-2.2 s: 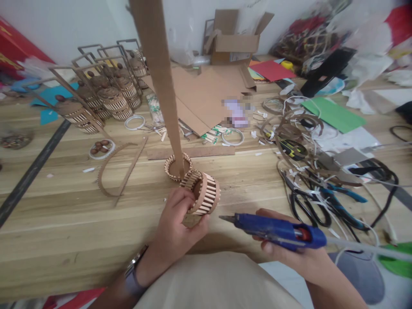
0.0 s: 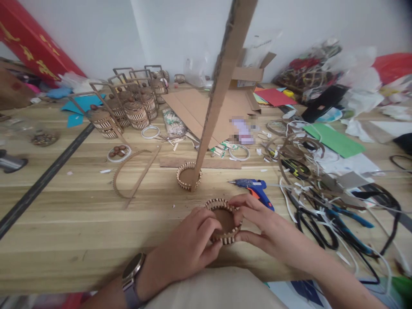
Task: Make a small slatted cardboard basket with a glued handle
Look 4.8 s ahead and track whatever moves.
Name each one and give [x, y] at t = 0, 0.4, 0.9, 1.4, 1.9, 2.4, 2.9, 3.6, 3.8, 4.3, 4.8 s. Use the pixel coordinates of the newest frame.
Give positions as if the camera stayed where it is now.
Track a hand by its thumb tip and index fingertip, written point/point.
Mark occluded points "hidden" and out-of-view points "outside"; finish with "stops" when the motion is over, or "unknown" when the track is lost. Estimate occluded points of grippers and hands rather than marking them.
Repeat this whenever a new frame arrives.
round slatted basket tier: [222, 221] [219, 160] [189, 166] [188, 169] [190, 169] [196, 176] [195, 167] stops
slatted basket base with handle attached: [189, 176] [189, 176] [189, 176] [187, 183] [187, 184] [193, 190] hidden hidden hidden [193, 186] [191, 188]
long cardboard handle strip: [220, 90] [220, 90] [220, 90] [246, 82] [254, 84] [285, 94] [267, 84] [243, 73] [248, 70] [249, 67] [247, 66]
left hand: [215, 239]/[221, 232] [181, 208]/[188, 213] [169, 193]/[173, 207] [181, 186]/[175, 171] [185, 189]/[180, 170] [186, 193]/[182, 174] [212, 191]/[225, 174] [212, 184]/[219, 182] [214, 184]/[221, 180] [203, 177]/[208, 175] [205, 174]/[205, 177]
right hand: [235, 230]/[238, 229] [228, 169]/[233, 167] [199, 173]/[197, 168] [199, 178]/[199, 173] [208, 173]/[199, 164] [210, 184]/[199, 173] [218, 181]/[210, 170] [207, 180]/[194, 177] [203, 179]/[194, 178] [203, 179]/[195, 180] [203, 173]/[200, 177]

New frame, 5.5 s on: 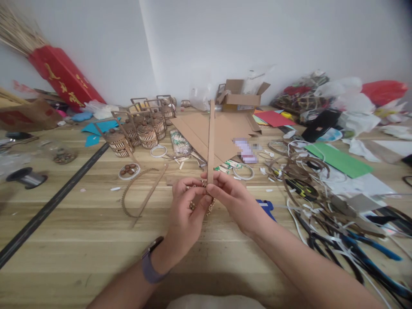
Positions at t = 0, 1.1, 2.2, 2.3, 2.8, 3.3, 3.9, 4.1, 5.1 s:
round slatted basket tier: [201, 188] [193, 171] [195, 179] stops
slatted basket base with handle attached: [201, 207] [200, 234] stops
long cardboard handle strip: [211, 150] [233, 166] [202, 201] [202, 202] [207, 205] [210, 202] [208, 207] [208, 208] [208, 219]
left hand: [210, 192]/[212, 195] [185, 211]/[177, 222] [185, 209]/[178, 228] [185, 209]/[177, 230] [187, 210]/[178, 230] [230, 199]/[220, 210] [234, 203]/[223, 208] [240, 202]/[224, 209] [185, 191]/[191, 201]
right hand: [206, 184]/[200, 177] [195, 177]/[193, 180] [214, 189]/[207, 189] [215, 192]/[207, 192] [225, 198]/[217, 194] [226, 199]/[216, 193] [229, 198]/[224, 201] [229, 203]/[227, 200] [227, 218]/[224, 214]

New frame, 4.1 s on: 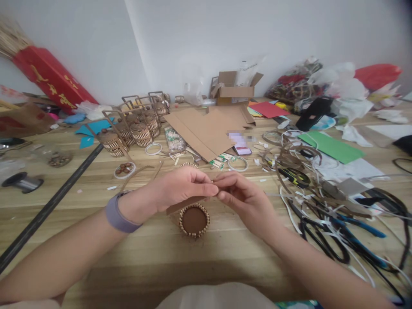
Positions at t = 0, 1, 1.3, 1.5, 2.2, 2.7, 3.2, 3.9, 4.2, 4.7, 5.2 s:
round slatted basket tier: [188, 166] [188, 166] [188, 166] [188, 166] [188, 166] [188, 166] [186, 182] [183, 205] [182, 204] [186, 204] [194, 185]
slatted basket base with handle attached: [194, 220] [194, 220] [194, 220] [194, 220] [188, 220] [188, 211] [187, 210] [186, 219] [185, 219] [191, 217] [197, 198]
long cardboard handle strip: [196, 198] [198, 213] [196, 214] [195, 215] [185, 211] [209, 206] [211, 203] [217, 205] [215, 205] [218, 206] [223, 180]
left hand: [225, 191]/[212, 199] [173, 184]/[182, 194] [146, 207]/[143, 203] [143, 207]/[142, 204] [178, 209]/[183, 206] [182, 194]/[189, 189] [173, 203]/[174, 191] [174, 220]/[182, 197] [176, 221]/[182, 197] [193, 225]/[177, 192] [194, 203]/[189, 176]
right hand: [216, 193]/[215, 190] [216, 207]/[214, 204] [218, 209]/[216, 203] [217, 209]/[216, 204] [210, 224]/[212, 219] [210, 179]/[201, 189] unknown

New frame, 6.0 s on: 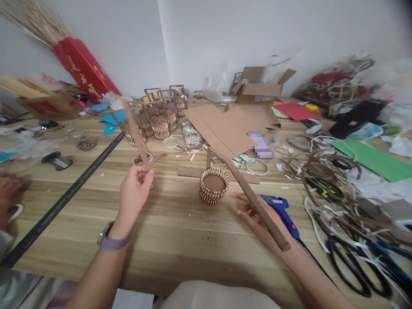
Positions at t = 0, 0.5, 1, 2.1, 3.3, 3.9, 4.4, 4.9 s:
long cardboard handle strip: [243, 184] [243, 184] [243, 184] [224, 179] [218, 169] stops
short straight cardboard strip: [137, 140] [280, 237] [281, 252] [266, 181] [235, 175] stops
left hand: [152, 172]/[150, 173] [225, 236]/[225, 236] [245, 186]/[248, 203] [231, 199]/[229, 200] [217, 195]/[219, 195] [215, 195]/[215, 198] [221, 192]/[219, 201] [224, 190]/[221, 197]
right hand: [240, 209]/[235, 199] [234, 234]/[229, 233] [254, 224]/[249, 226] [251, 205]/[249, 208] [229, 195]/[225, 196] stops

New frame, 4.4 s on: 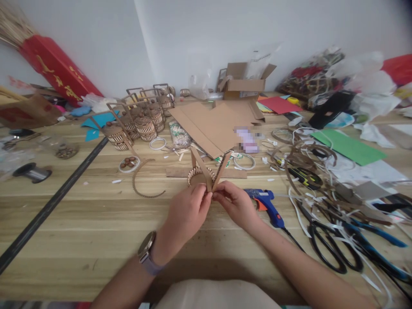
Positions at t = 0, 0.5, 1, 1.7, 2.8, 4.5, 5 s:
round slatted basket tier: [200, 178] [200, 178] [200, 178] [199, 182] [168, 187] [153, 191] [153, 191]
slatted basket base with handle attached: [198, 198] [198, 198] [198, 198] [198, 198] [198, 198] [208, 189] [210, 189]
long cardboard handle strip: [203, 167] [203, 166] [203, 166] [210, 176] [210, 176] [195, 192] [192, 193]
short straight cardboard strip: [220, 173] [219, 171] [217, 171] [228, 174] [230, 176] [201, 173] [196, 171]
left hand: [207, 191]/[205, 201] [209, 189]/[207, 195] [207, 190]/[206, 194] [199, 190]/[204, 185] [165, 198]/[168, 198] [204, 201]/[205, 201] unknown
right hand: [214, 193]/[212, 195] [214, 192]/[211, 194] [214, 193]/[210, 194] [218, 194]/[215, 197] [219, 194]/[221, 198] [226, 193]/[221, 194] unknown

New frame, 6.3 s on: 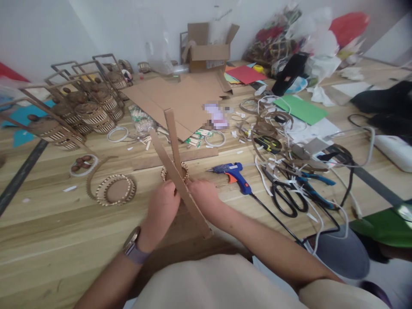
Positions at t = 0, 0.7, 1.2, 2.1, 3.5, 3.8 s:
long cardboard handle strip: [177, 180] [176, 181] [178, 177] [193, 176] stops
short straight cardboard strip: [174, 143] [166, 148] [169, 147] [180, 147] stops
left hand: [177, 185]/[179, 193] [177, 186]/[180, 190] [180, 186]/[183, 188] [177, 185]/[186, 182] [184, 186]/[181, 191] [183, 185]/[181, 191]
right hand: [188, 188]/[187, 190] [187, 189]/[187, 190] [190, 184]/[187, 180] [184, 176]/[178, 180] [236, 181]/[240, 175] [237, 180]/[237, 176]

